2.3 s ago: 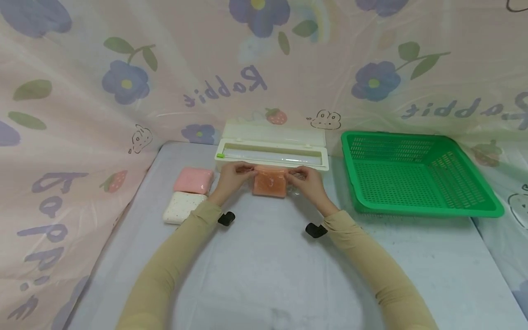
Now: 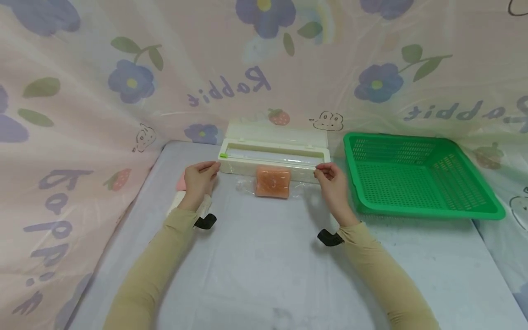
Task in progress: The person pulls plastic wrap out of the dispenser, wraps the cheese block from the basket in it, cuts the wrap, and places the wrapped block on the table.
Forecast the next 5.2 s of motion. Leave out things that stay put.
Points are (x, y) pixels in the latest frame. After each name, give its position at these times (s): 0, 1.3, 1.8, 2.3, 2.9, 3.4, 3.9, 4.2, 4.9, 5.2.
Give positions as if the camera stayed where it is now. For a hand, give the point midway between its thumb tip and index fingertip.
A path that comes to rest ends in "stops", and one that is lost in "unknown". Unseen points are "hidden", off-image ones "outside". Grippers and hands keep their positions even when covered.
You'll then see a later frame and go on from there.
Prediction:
green slide cutter: (224, 155) (224, 155) (222, 156) (224, 157) (269, 160) (279, 162) (317, 166) (319, 166) (327, 167) (327, 167)
left hand: (220, 163) (229, 157) (229, 157) (229, 158) (228, 158) (228, 158) (228, 158) (227, 158) (227, 157) (225, 161)
right hand: (318, 168) (236, 145) (225, 152) (229, 154) (271, 159) (284, 161) (322, 165) (324, 166) (329, 160) (321, 180)

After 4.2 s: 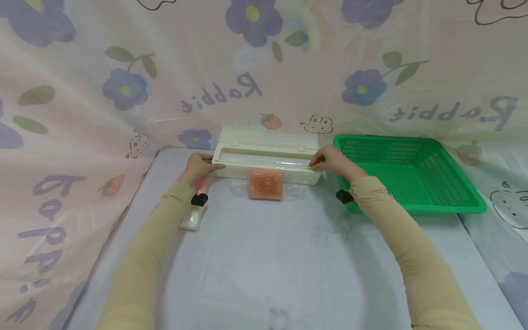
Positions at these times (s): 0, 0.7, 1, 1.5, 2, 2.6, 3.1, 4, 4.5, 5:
pink-orange cheese block: (266, 184) (266, 184) (266, 184) (266, 184) (268, 190) (267, 207) (267, 207) stops
clear plastic wrap sheet: (266, 181) (265, 179) (265, 180) (265, 183) (268, 190) (267, 207) (268, 207) (272, 217) (271, 216) (270, 212)
left hand: (221, 162) (221, 160) (219, 165) (242, 181) (245, 189) (238, 200) (252, 216) (249, 203) (256, 205) (257, 207)
right hand: (315, 167) (320, 161) (312, 181) (299, 184) (300, 185) (303, 205) (283, 186) (289, 212) (283, 232) (265, 248)

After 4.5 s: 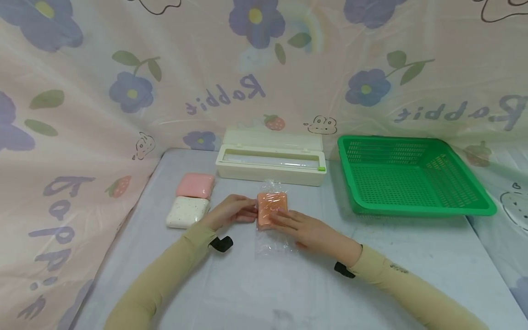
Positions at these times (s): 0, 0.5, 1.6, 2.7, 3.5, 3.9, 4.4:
clear plastic wrap sheet: (274, 216) (273, 213) (272, 209) stops
left hand: (260, 206) (261, 208) (261, 207) (260, 206) (258, 203) (259, 202) (257, 193)
right hand: (287, 233) (268, 249) (268, 231) (278, 206) (266, 230) (269, 220) (290, 206)

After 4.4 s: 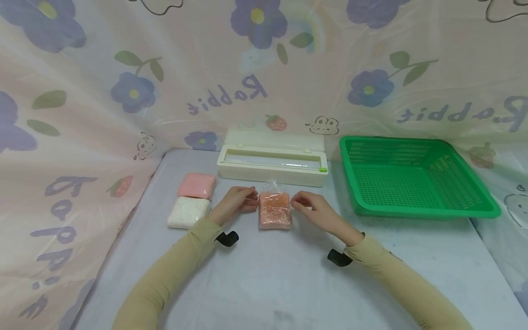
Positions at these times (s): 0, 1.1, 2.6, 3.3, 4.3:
left hand: (258, 193) (262, 209) (259, 203) (263, 204) (263, 204)
right hand: (291, 207) (301, 203) (281, 241) (275, 243) (277, 219)

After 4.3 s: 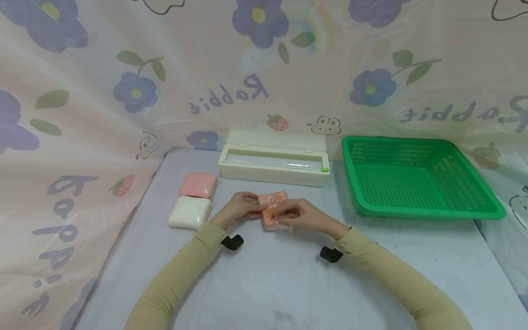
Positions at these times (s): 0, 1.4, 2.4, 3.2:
pink-orange cheese block: (276, 210) (276, 208) (276, 208) (252, 203)
clear plastic wrap sheet: (276, 210) (276, 208) (276, 208) (252, 203)
left hand: (265, 204) (265, 204) (266, 200) (241, 201)
right hand: (278, 219) (281, 237) (279, 215) (269, 202)

